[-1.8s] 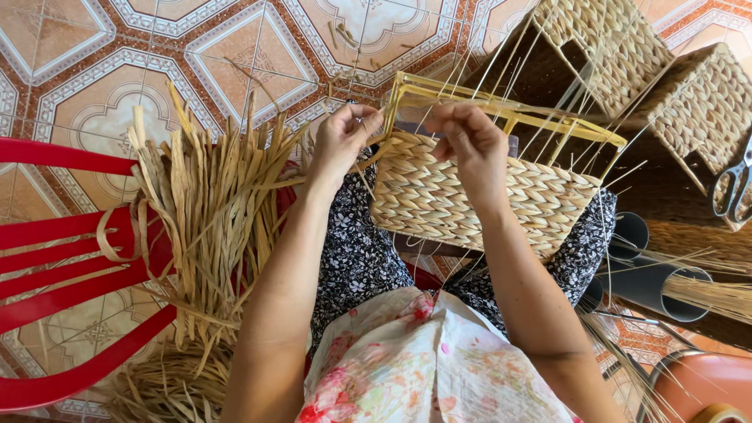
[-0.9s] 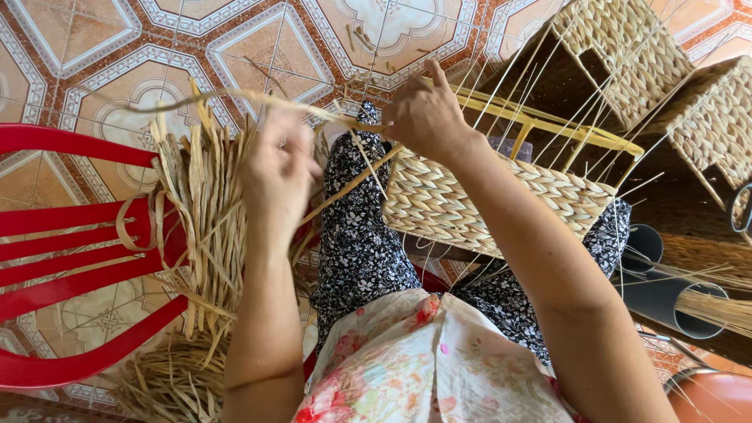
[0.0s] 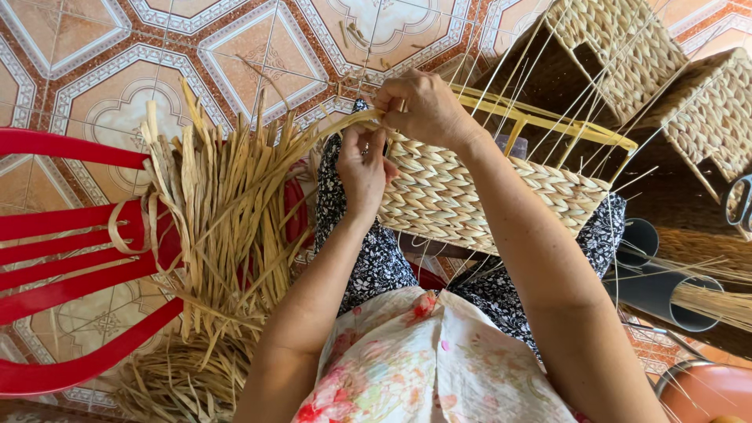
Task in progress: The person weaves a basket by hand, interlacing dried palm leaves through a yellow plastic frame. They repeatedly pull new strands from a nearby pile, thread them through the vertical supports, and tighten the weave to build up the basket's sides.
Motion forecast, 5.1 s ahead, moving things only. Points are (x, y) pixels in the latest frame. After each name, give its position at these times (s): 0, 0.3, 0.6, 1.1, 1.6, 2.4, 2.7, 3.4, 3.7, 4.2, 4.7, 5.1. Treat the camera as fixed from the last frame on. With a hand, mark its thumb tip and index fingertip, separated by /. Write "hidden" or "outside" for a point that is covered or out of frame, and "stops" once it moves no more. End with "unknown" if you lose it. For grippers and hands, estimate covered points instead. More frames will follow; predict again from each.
long dried leaf strand: (323, 133) (324, 150) (339, 143) (364, 123) (365, 115) (336, 106) (332, 105) (333, 121) stops
thin dried leaf strand: (360, 108) (389, 109) (418, 110) (429, 116) (483, 156) (528, 112) stops
thin pale support stick: hidden hidden hidden hidden hidden hidden hidden (741, 191) (611, 296) (559, 287) (531, 271) (518, 226)
left hand: (380, 134)/(381, 133) (395, 124)/(394, 124) (398, 138)/(410, 123) (397, 122)/(400, 126) (397, 118)/(392, 125) (323, 133)/(327, 134) (331, 135)/(335, 134) (534, 240)/(536, 243) (591, 227)/(605, 226) (511, 267)/(523, 269) (487, 254)/(494, 248) (523, 257)/(509, 230)
right hand: (386, 115)/(385, 111) (386, 119)/(382, 116) (433, 120)/(432, 107) (427, 127)/(429, 106) (510, 178)/(505, 149) (627, 215)/(638, 207) (624, 212)/(629, 212) outside (717, 367)/(708, 365) (628, 221)/(632, 186) (600, 205)/(593, 198) (538, 189)/(532, 187)

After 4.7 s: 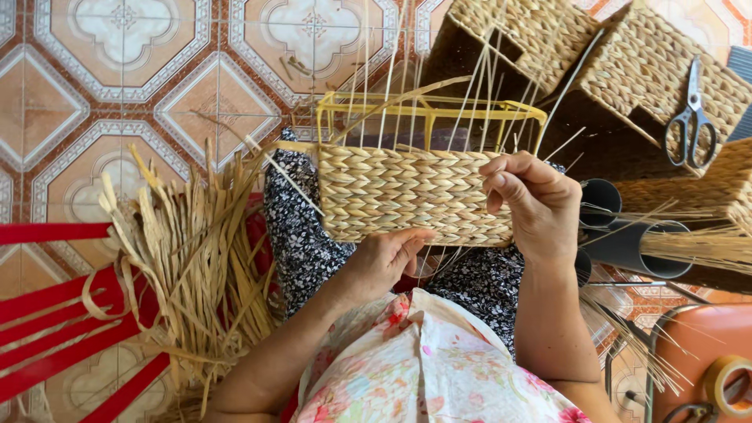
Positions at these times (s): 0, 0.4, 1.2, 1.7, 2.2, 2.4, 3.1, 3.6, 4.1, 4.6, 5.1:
partly woven basket with yellow frame: (423, 174) (423, 174) (423, 174) (423, 174) (429, 169) (431, 166) (426, 170) (434, 168) (434, 166) (433, 170) (438, 173)
long dried leaf strand: (270, 148) (270, 148) (270, 148) (270, 148) (270, 148) (270, 148) (231, 217) (300, 252) (356, 251) (355, 215) (409, 160)
thin dried leaf strand: (405, 95) (405, 95) (405, 95) (405, 95) (405, 95) (405, 95) (425, 86) (443, 116) (362, 130) (350, 160) (356, 156)
thin pale support stick: (452, 253) (408, 216) (253, 195) (177, 227) (283, 100) (288, 91) (294, 90) (292, 83) stops
left hand: (422, 244)/(434, 236) (445, 240)/(432, 217) (271, 176)/(289, 162) (309, 272)/(321, 250) (323, 171)/(317, 169) (325, 170)/(321, 168) (337, 142)/(339, 142) (341, 133)/(334, 133) (342, 137)/(337, 132) (344, 135)/(346, 131) (352, 129)/(359, 133)
right hand: (498, 174)/(492, 170) (438, 173)/(434, 172) (359, 205)/(350, 200) (313, 155)/(306, 150) (308, 133)/(303, 134) (307, 132)/(310, 129) (349, 97)/(344, 97) (372, 140)/(377, 138) (358, 132)/(362, 119) (354, 152)/(344, 140) (426, 158)/(433, 157)

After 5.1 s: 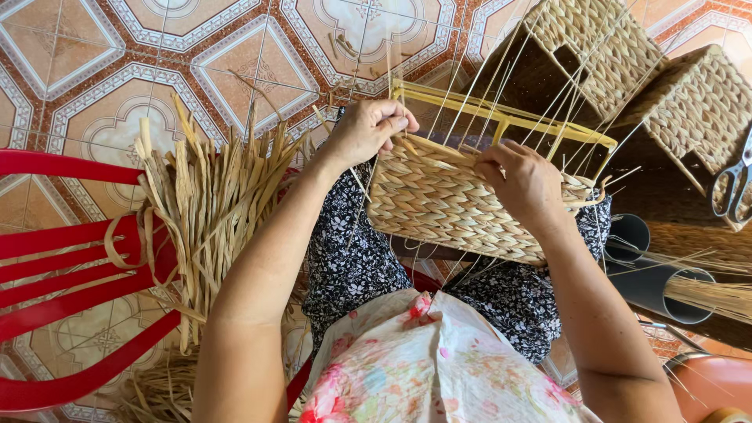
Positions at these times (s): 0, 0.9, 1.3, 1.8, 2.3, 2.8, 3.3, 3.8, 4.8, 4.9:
long dried leaf strand: (470, 162) (491, 143) (459, 125) (449, 156) (439, 190) (446, 193) (446, 193) (491, 209) (549, 187) (556, 176)
thin dried leaf strand: (409, 148) hidden hidden (441, 144) (474, 180) hidden hidden hidden hidden hidden
wide dried leaf strand: hidden hidden hidden hidden hidden (176, 160) (432, 203) hidden hidden (408, 85)
left hand: (408, 120)/(414, 125) (423, 133)/(421, 133) (416, 131)/(414, 135) (432, 119)/(431, 128) (228, 145)/(230, 142) (182, 183)/(179, 184) (384, 207)/(389, 209) (417, 129)/(413, 119) (422, 140)/(420, 133) (423, 130)/(417, 123)
right hand: (476, 163)/(483, 163) (459, 132)/(450, 105) (439, 139)/(425, 138) (465, 151)/(479, 155) (501, 226)/(494, 226) (535, 222)/(530, 205) (492, 227)/(492, 183) (680, 258)/(686, 254) (425, 135)/(434, 126) (428, 133)/(443, 125)

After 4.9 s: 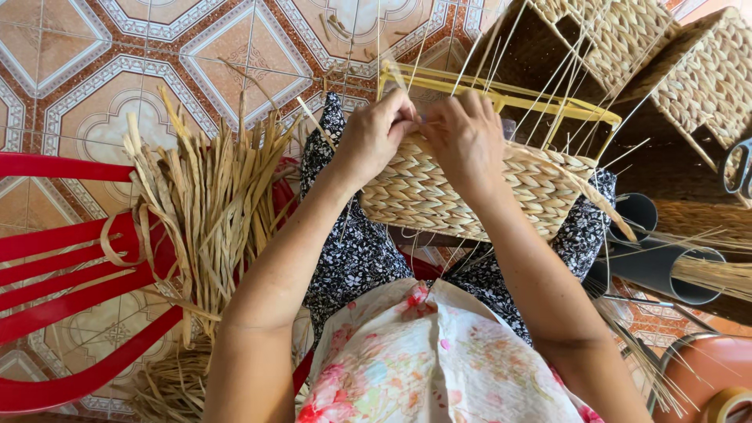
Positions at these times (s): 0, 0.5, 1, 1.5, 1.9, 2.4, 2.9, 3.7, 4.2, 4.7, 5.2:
long dried leaf strand: (552, 168) (574, 180) (467, 173) (471, 135) (473, 143) (473, 147) (465, 152) (479, 192) (488, 189) (540, 234) (537, 240)
wide dried leaf strand: (397, 76) (568, 153) (557, 119) (460, 183) (462, 182) (600, 159) (551, 69) (589, 146) (590, 109) (573, 83) (562, 82)
left hand: (416, 123)/(409, 116) (430, 121)/(428, 124) (422, 116)/(424, 119) (437, 127)/(442, 126) (424, 102)/(421, 99) (453, 136)/(449, 138) (450, 130)/(445, 125) (450, 135)/(455, 133) (449, 126)/(447, 123) stops
right hand: (421, 126)/(436, 117) (452, 136)/(459, 131) (481, 110)/(466, 116) (495, 143)/(502, 134) (479, 163)/(492, 154) (487, 137)/(490, 133) (471, 129)/(470, 120) (501, 142)/(507, 122) (464, 125)/(457, 115) (455, 146)/(454, 135) (448, 141)/(447, 140)

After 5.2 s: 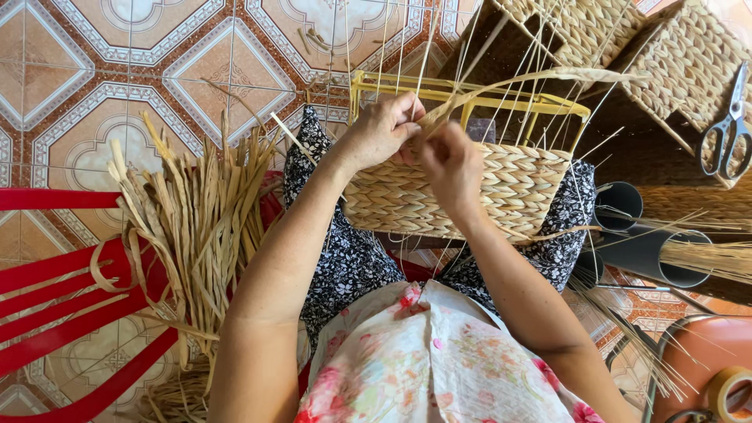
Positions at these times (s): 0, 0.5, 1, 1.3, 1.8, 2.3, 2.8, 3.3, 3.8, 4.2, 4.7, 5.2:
long dried leaf strand: (517, 235) (464, 201) (460, 197) (434, 186) (432, 173) (435, 156) (504, 105) (526, 102) (461, 145) (520, 151) (576, 191) (582, 187)
wide dried leaf strand: (529, 76) (564, 96) (491, 152) (531, 174) (527, 167) (531, 166) (565, 199) (472, 186) (479, 192) (473, 179) (571, 78) (442, 65)
left hand: (420, 126)/(420, 123) (424, 131)/(428, 129) (414, 110)/(412, 103) (442, 119)/(436, 108) (429, 118)/(434, 122) (428, 120)/(435, 122) (436, 124)/(432, 128) (436, 128)/(435, 131) (445, 130)/(450, 134) (434, 120)/(432, 114) (456, 156)/(447, 151) (456, 127)/(451, 125)
right hand: (424, 143)/(422, 142) (488, 128)/(499, 118) (489, 152)/(504, 148) (419, 187)/(438, 176) (428, 174)/(442, 179) (452, 171)/(447, 158) (474, 145)/(456, 150) (487, 134)/(475, 141) (473, 151)/(482, 149) (459, 176)/(472, 162) (474, 116)/(483, 118) (487, 122)/(481, 106)

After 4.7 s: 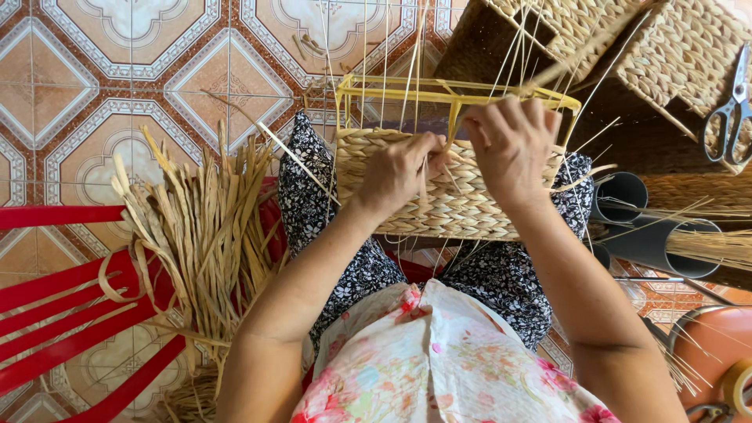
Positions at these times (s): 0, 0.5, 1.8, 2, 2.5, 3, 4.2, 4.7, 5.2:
long dried leaf strand: (570, 183) (576, 178) (488, 182) (488, 182) (472, 166) (477, 130) (504, 149) (505, 144) (583, 207)
wide dried leaf strand: (558, 68) (428, 64) (483, 129) (542, 127) (565, 155) (578, 150) (495, 181) (494, 179) (558, 146)
left hand: (448, 154)/(439, 149) (448, 124)/(443, 123) (407, 109)/(418, 105) (382, 114)/(391, 107) (449, 128)/(462, 123) (453, 130)/(458, 136) (473, 143)/(480, 139) (474, 129)/(477, 132) (472, 133)/(477, 134)
right hand: (463, 112)/(473, 114) (477, 117)/(470, 102) (531, 155)/(520, 155) (559, 147)/(557, 156) (470, 169)/(493, 155) (485, 137)/(488, 137) (494, 153)/(510, 134) (499, 162)/(520, 152) (492, 155)/(498, 151)

